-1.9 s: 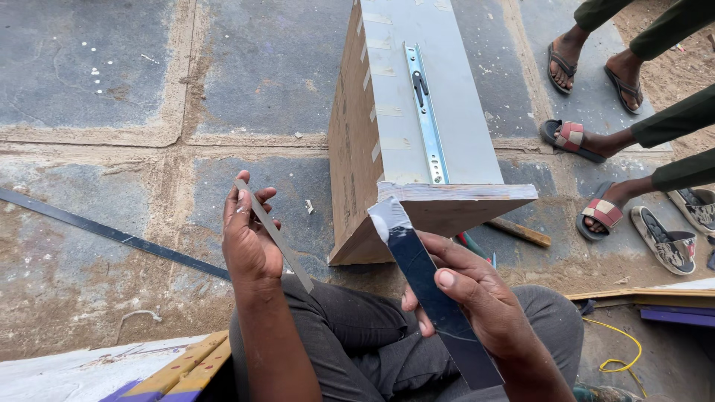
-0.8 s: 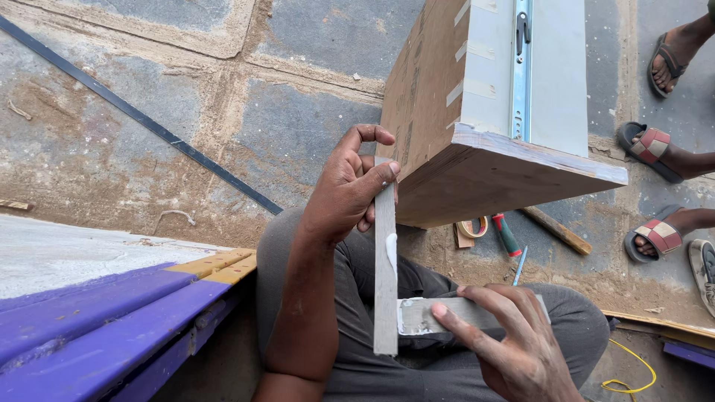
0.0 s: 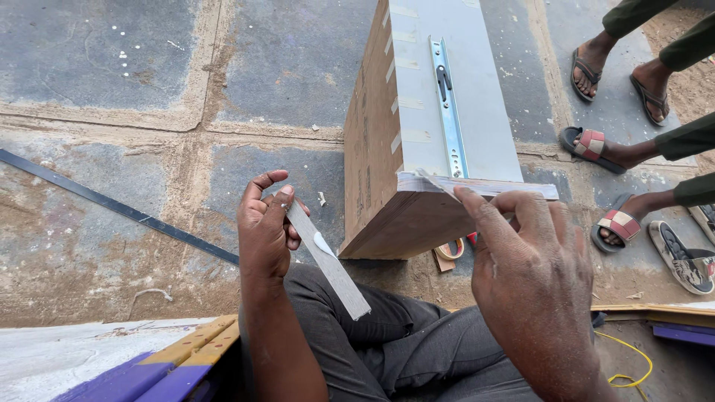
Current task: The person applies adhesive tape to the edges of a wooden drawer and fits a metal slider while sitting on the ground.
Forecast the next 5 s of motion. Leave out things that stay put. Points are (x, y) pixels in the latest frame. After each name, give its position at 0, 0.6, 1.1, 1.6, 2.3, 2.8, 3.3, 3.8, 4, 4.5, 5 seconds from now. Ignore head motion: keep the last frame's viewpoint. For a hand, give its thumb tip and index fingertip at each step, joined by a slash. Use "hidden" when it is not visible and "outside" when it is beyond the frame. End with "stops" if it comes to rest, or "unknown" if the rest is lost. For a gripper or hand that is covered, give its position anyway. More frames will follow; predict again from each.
wide black laminate glue spreader: (469, 201) (476, 206) (509, 244) (552, 231) (585, 213) (638, 238) (598, 230) (591, 267) (616, 236) (560, 236) (556, 230)
left hand: (286, 188)/(283, 175) (290, 191)/(286, 176) (299, 191)/(293, 177) (305, 191)/(298, 177) (302, 190)/(300, 178) (308, 188)/(305, 178) (303, 189)/(303, 180) (303, 189)/(303, 180) (300, 190)/(300, 181) (296, 187)/(297, 178) (294, 186)/(295, 178)
right hand: (481, 240)/(463, 191) (482, 239)/(460, 192) (506, 261)/(485, 209) (550, 251)/(537, 199) (582, 238)/(581, 202) (629, 248)/(595, 214) (586, 247)/(559, 204) (579, 290)/(562, 236) (610, 254)/(598, 201) (537, 248)/(516, 206) (551, 266)/(548, 209)

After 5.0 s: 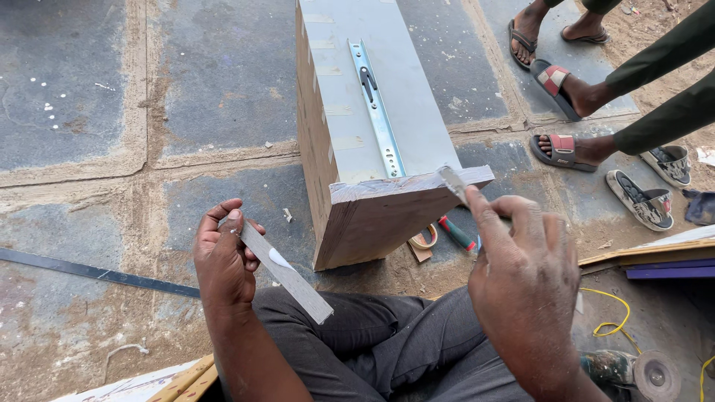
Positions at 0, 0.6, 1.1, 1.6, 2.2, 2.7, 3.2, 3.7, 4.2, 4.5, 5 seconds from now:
narrow black edge banding strip with grey back: (279, 268) (270, 268) (269, 269) (314, 331) (434, 366) (452, 375) (447, 350) (443, 341) stops
wide black laminate glue spreader: (486, 212) (447, 238) (393, 227) (385, 313) (479, 365) (487, 342) outside outside (467, 386) (505, 354) (477, 397)
left hand: (234, 212)/(235, 203) (223, 213)/(225, 203) (220, 212)/(220, 202) (300, 253)/(308, 236) (436, 289)/(437, 274) (459, 295)/(460, 276) (450, 280)/(446, 263) (447, 270)/(438, 255) (448, 266)/(437, 254) (450, 271)/(443, 259) (447, 277)/(440, 262)
right hand: (488, 248)/(475, 193) (433, 258)/(411, 204) (391, 257)/(359, 205) (403, 327)/(383, 303) (493, 373)/(479, 354) (499, 349)/(486, 332) outside outside (473, 392)/(465, 373) (506, 364)/(503, 350) outside/(475, 386)

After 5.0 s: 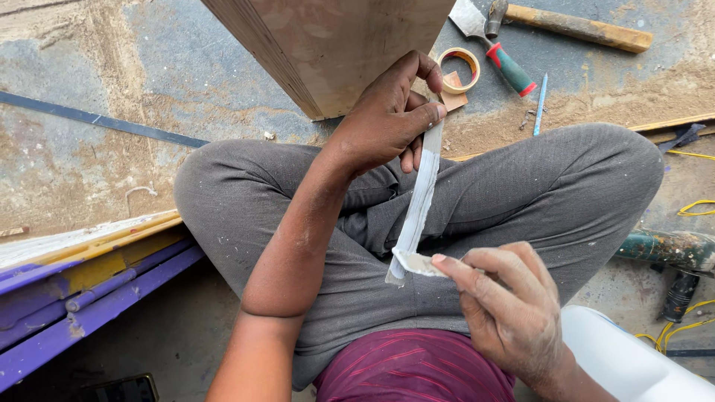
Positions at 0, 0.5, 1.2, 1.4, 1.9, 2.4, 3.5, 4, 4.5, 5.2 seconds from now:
narrow black edge banding strip with grey back: (422, 194) (414, 214) (418, 250) (500, 94) (507, 145) (508, 179) (502, 179) (499, 175) (500, 194) (500, 184)
wide black laminate glue spreader: (441, 268) (507, 299) (548, 195) (618, 199) (602, 282) (550, 278) (515, 307) (476, 305) (527, 248) (512, 255)
left hand: (440, 109)/(435, 86) (454, 132)/(454, 111) (496, 153)/(509, 149) (503, 146)/(526, 80) (501, 142)/(532, 115) (508, 146)/(543, 138) (506, 153)/(538, 152) (503, 146)/(534, 145) (507, 167)/(539, 167) (503, 161)/(533, 159)
right hand: (456, 280)/(440, 256) (511, 313)/(503, 301) (558, 197)/(548, 194) (609, 211)/(612, 194) (584, 284)/(580, 267) (515, 274)/(522, 267) (498, 296)/(505, 277) (473, 307)/(473, 290) (525, 247)/(529, 230) (508, 254)/(509, 235)

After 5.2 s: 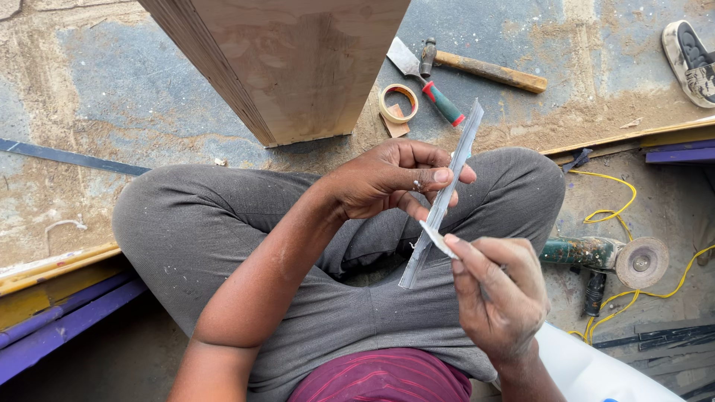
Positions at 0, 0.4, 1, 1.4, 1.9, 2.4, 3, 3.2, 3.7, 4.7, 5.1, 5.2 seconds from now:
narrow black edge banding strip with grey back: (444, 195) (435, 191) (447, 219) (444, 238) (399, 218) (451, 233) (573, 297) (577, 327) (515, 298) outside outside outside
wide black laminate glue spreader: (458, 252) (454, 318) (450, 347) (449, 382) outside outside outside outside hidden hidden hidden hidden
left hand: (444, 175)/(468, 174) (438, 169)/(461, 168) (450, 194)/(473, 194) (450, 211)/(478, 208) (400, 198)/(430, 186) (445, 249)/(461, 223) (554, 308)/(610, 282) (563, 345)/(627, 315) (517, 320)/(554, 285) outside outside outside
right hand: (455, 257)/(454, 239) (450, 320)/(448, 305) (441, 339)/(437, 323) (439, 354)/(432, 341) outside outside outside outside/(713, 396) (569, 318)/(632, 276) outside outside outside

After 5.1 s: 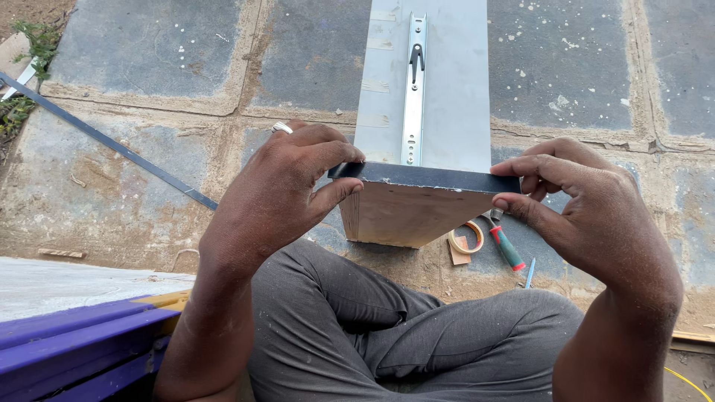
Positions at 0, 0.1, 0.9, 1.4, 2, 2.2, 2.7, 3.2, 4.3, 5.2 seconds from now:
roll of masking tape: (466, 237) (466, 237) (466, 237) (466, 237) (466, 237) (466, 237) (466, 237) (462, 239) (417, 336) (325, 239)
left hand: (361, 190)/(356, 165) (361, 188)/(352, 162) (358, 182)/(357, 159) (358, 182)/(349, 163) (331, 174)/(348, 132) (318, 155)/(335, 137) (320, 154)/(336, 134) (295, 170)/(284, 159) (410, 350)/(404, 295) (345, 129)/(336, 126)
right hand: (497, 208)/(499, 174) (501, 208)/(502, 173) (499, 208)/(503, 174) (498, 207)/(500, 174) (496, 210)/(500, 176) (497, 207)/(499, 172) (491, 212)/(496, 156) (472, 240)/(463, 230) (415, 376)/(425, 360) (322, 209)/(309, 207)

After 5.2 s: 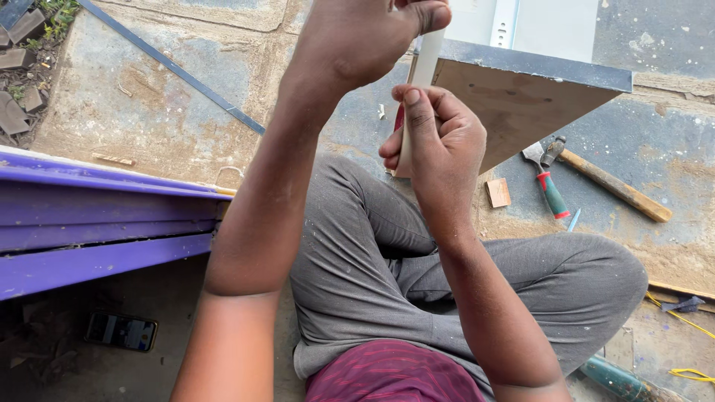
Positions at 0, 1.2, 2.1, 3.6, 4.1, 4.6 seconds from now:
roll of masking tape: (402, 132) (396, 127) (440, 198) (508, 151) (467, 144) (459, 216)
left hand: (445, 3)/(431, 3) (432, 25)/(425, 37) (413, 89)/(390, 71) (579, 60)/(541, 62) (563, 94)/(566, 68) (561, 103)/(557, 69)
right hand: (413, 88)/(392, 93) (422, 70)/(395, 83) (462, 181)/(449, 157) (572, 102)/(537, 110) (536, 124)/(521, 124) (503, 195)/(485, 181)

